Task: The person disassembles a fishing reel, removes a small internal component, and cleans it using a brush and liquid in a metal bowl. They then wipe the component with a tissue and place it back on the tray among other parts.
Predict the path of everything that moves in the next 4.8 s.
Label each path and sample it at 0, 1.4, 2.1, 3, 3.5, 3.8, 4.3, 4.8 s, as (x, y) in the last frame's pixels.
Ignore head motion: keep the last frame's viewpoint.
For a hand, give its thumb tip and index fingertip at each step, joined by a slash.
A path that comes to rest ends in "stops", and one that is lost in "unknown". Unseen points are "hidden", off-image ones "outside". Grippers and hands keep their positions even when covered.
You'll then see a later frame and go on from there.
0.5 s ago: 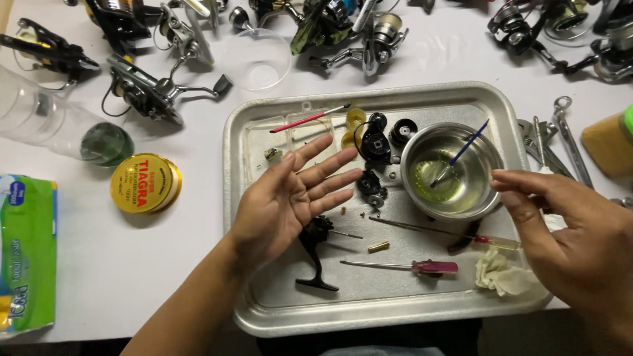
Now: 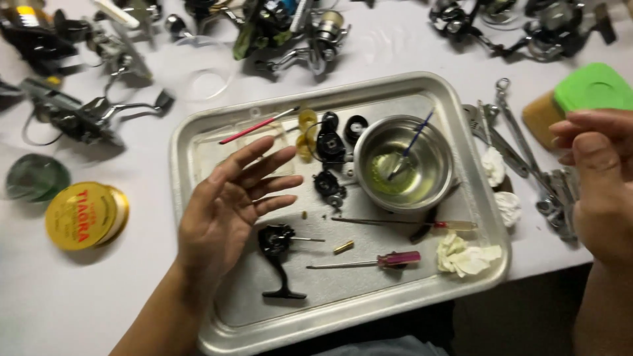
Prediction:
crumpled white tissue: (500, 188) (515, 163) (306, 121) hidden hidden hidden hidden (407, 198)
left hand: (220, 173)/(272, 141) (204, 166)/(270, 128) (308, 138)/(341, 102) (338, 202)/(376, 197) (385, 278)/(426, 232) (387, 282)/(403, 261) (400, 315)/(402, 293) (359, 213)/(386, 187)
right hand: (592, 133)/(578, 118) (538, 152)/(536, 150) (316, 116)/(311, 110) (382, 258)/(342, 233) (343, 293)/(318, 257) (417, 268)/(374, 242) (402, 266)/(367, 247) (356, 259)/(326, 206)

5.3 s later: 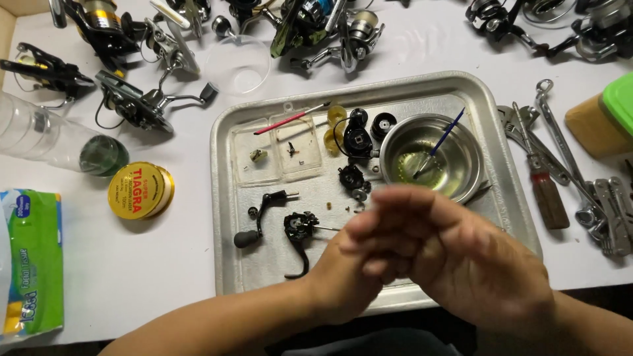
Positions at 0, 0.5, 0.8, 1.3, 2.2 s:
crumpled white tissue: (399, 204) (370, 210) (355, 214) (371, 237) hidden
left hand: (399, 237)/(411, 224) (386, 258)/(401, 251) (336, 207)/(352, 200) (360, 221)/(381, 214) (339, 284)/(395, 286)
right hand: (466, 231)/(373, 197) (367, 312)/(344, 223) (394, 282)/(376, 221) (369, 270)/(359, 200) (457, 267)/(498, 269)

